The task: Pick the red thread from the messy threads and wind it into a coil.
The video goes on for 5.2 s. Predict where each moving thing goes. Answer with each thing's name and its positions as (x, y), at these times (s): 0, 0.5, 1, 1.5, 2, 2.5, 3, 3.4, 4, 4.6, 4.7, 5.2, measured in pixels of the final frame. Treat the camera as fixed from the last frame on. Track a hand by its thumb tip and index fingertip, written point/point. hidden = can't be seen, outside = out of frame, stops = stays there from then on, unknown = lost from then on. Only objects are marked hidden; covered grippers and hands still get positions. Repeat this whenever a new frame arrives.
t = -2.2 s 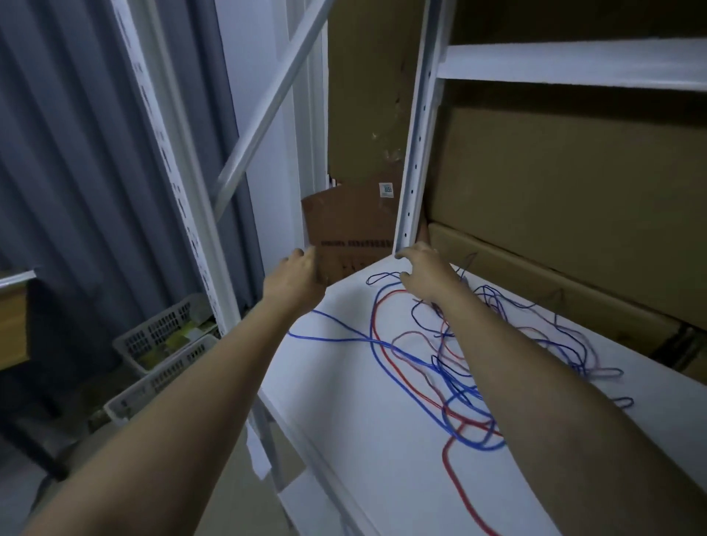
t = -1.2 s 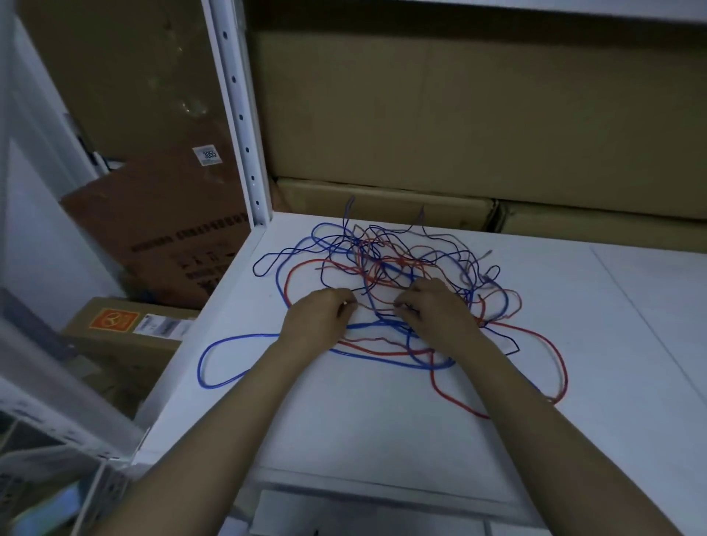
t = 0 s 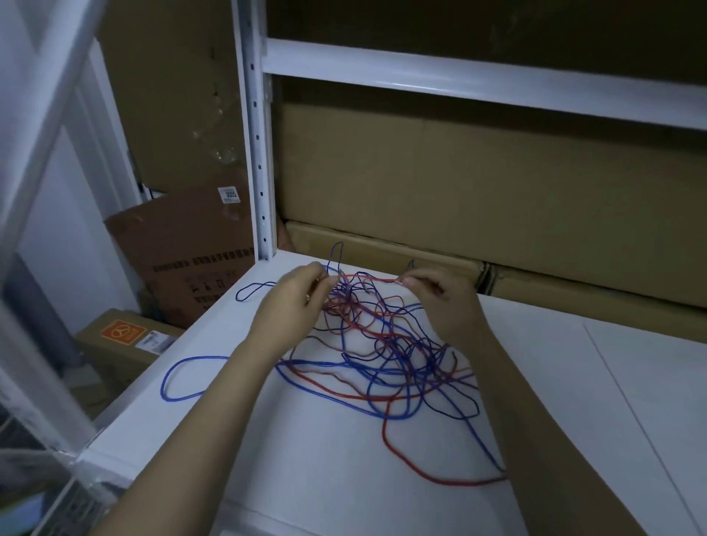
thin red thread: (376, 304) (360, 311) (371, 311) (365, 304) (356, 306) (350, 309) (329, 310) (299, 333) (301, 324) (302, 319) (304, 319) (306, 327)
left hand: (334, 278)/(323, 294) (313, 294)/(305, 321) (342, 294)/(330, 309) (324, 219)/(342, 245) (331, 251)/(339, 264) (280, 262)/(300, 254) (274, 291)/(283, 271) (277, 319)/(290, 331) (267, 308)/(264, 328) (265, 293)/(261, 309) (267, 293)/(262, 312) (275, 300)/(276, 324)
right hand: (406, 278)/(397, 280) (397, 279)/(398, 284) (398, 265)/(390, 264) (385, 250)/(376, 245) (355, 262)/(353, 263) (303, 312)/(299, 312) (278, 321)/(278, 329) (301, 301)/(297, 305) (293, 312)/(289, 312) (282, 314)/(272, 324) (287, 315)/(278, 331) (289, 327)/(279, 348)

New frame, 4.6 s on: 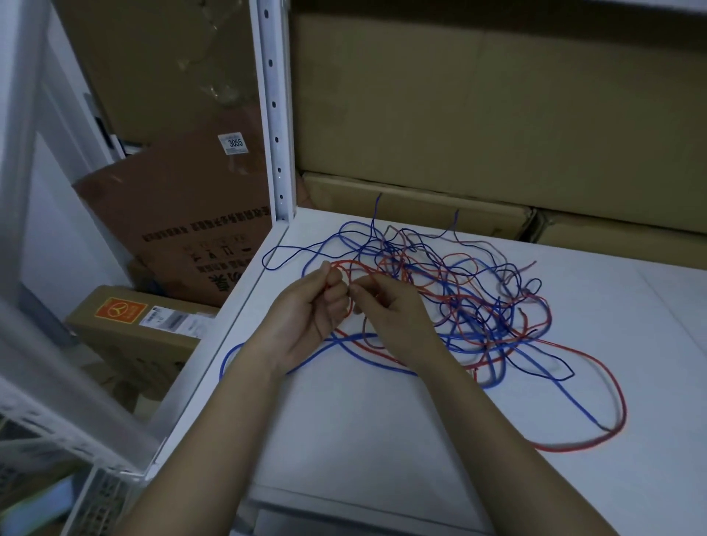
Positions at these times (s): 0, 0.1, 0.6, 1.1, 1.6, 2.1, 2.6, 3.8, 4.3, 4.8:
thin red thread: (347, 285) (349, 284) (353, 294) (345, 273) (343, 280) (352, 291) (370, 283) (353, 309) (326, 286) (308, 288)
left hand: (329, 262)/(332, 282) (330, 262)/(333, 286) (344, 269)/(354, 299) (321, 254)/(325, 281) (312, 243)/(332, 257) (342, 246)/(368, 256) (364, 273)/(381, 293) (344, 296)/(362, 311) (308, 277)/(338, 304) (294, 266)/(318, 265)
right hand: (353, 285)/(347, 299) (357, 286)/(351, 305) (362, 299)/(354, 324) (393, 286)/(383, 300) (357, 313)/(352, 307) (366, 329)/(360, 321) (371, 288)/(378, 276) (374, 312)/(359, 303) (340, 278)/(338, 279) (336, 322)/(340, 330)

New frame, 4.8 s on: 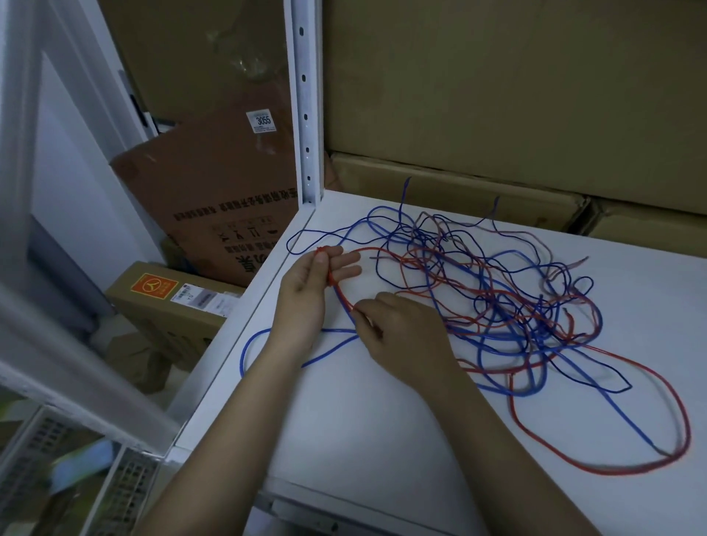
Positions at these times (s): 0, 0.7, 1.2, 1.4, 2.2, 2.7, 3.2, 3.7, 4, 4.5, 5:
thin red thread: (334, 276) (414, 208) (421, 208) (417, 197) (417, 188) (434, 205) (417, 185) (407, 180) (418, 193) (448, 201) (400, 171)
left hand: (319, 253)/(345, 253) (413, 180)/(412, 215) (419, 181)/(421, 208) (404, 167)/(421, 189) (412, 183)/(425, 189) (433, 200)/(432, 225) (421, 174)/(441, 174) (413, 179)/(426, 183) (421, 204)/(437, 196) (443, 194)/(453, 216) (408, 168)/(422, 169)
right hand: (361, 314)/(366, 322) (440, 194)/(430, 184) (450, 190)/(445, 186) (420, 210)/(414, 206) (424, 234)/(428, 246) (451, 186)/(446, 189) (418, 213)/(407, 222) (420, 214)/(409, 215) (438, 210)/(427, 210) (456, 189)/(441, 190) (424, 212)/(412, 217)

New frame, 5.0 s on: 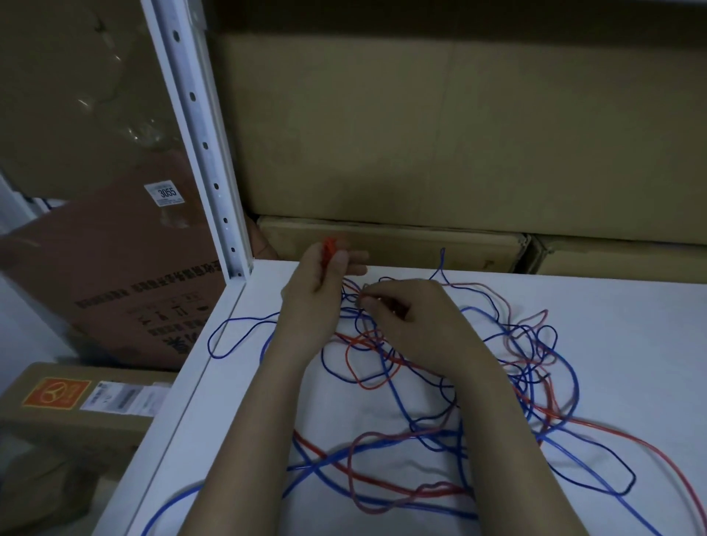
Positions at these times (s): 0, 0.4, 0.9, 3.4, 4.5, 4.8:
thin red thread: (329, 251) (366, 278) (382, 282) (365, 296) (350, 278) (345, 291)
left hand: (338, 247)/(355, 244) (356, 259)/(379, 277) (373, 269)/(385, 297) (366, 279)/(375, 298) (361, 274)/(358, 286) (374, 288)/(344, 306)
right hand: (365, 295)/(352, 302) (374, 277)/(385, 282) (396, 268)/(383, 266) (388, 260)/(392, 267) (381, 282)/(372, 292) (382, 279)/(373, 285)

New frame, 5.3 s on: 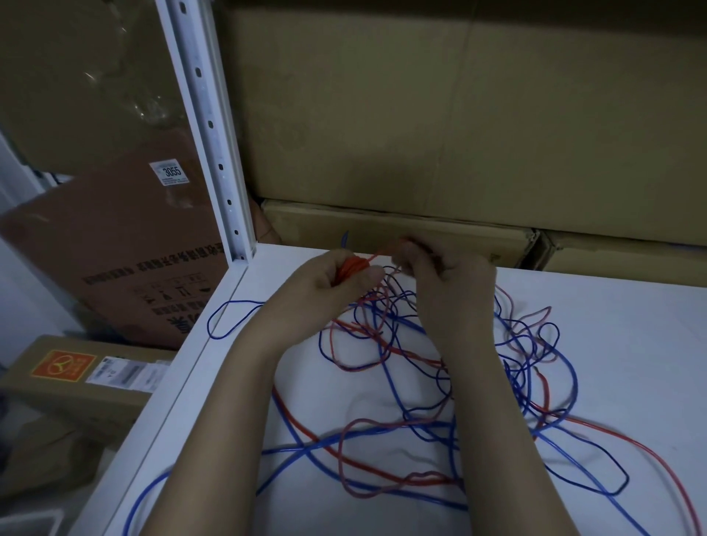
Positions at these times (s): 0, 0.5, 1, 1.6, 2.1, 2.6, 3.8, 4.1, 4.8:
thin red thread: (352, 269) (343, 244) (346, 246) (370, 256) (344, 239) (385, 286) (304, 402) (290, 524) outside
left hand: (380, 265)/(360, 288) (334, 224)/(372, 231) (346, 242)/(365, 254) (362, 243)/(392, 263) (349, 246)/(367, 247) (380, 257)/(395, 300) (292, 342)/(333, 436) (278, 435)/(336, 514) (264, 482)/outside
right hand: (410, 242)/(394, 238) (367, 262)/(348, 250) (358, 283)/(349, 290) (393, 260)/(372, 261) (362, 290)/(350, 303) (397, 260)/(394, 262) (312, 383)/(318, 385) (296, 449)/(302, 478) (282, 504)/outside

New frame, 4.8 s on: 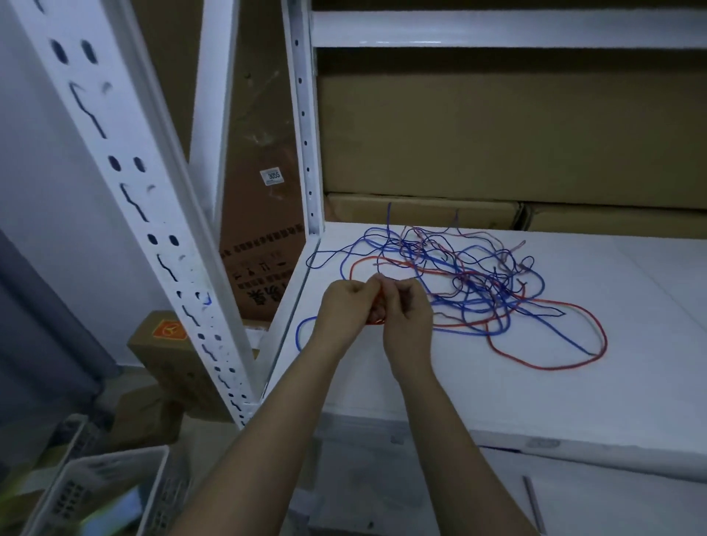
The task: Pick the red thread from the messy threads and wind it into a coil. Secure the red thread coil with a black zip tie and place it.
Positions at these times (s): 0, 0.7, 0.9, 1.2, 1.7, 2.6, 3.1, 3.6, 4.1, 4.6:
thin red thread: (378, 303) (569, 353) (681, 365) outside outside outside outside outside outside outside
left hand: (378, 274)/(383, 306) (569, 332)/(561, 332) (683, 334)/(661, 336) outside outside outside outside outside outside outside
right hand: (387, 280)/(383, 294) (602, 333)/(574, 343) outside/(669, 346) outside outside outside outside outside outside outside

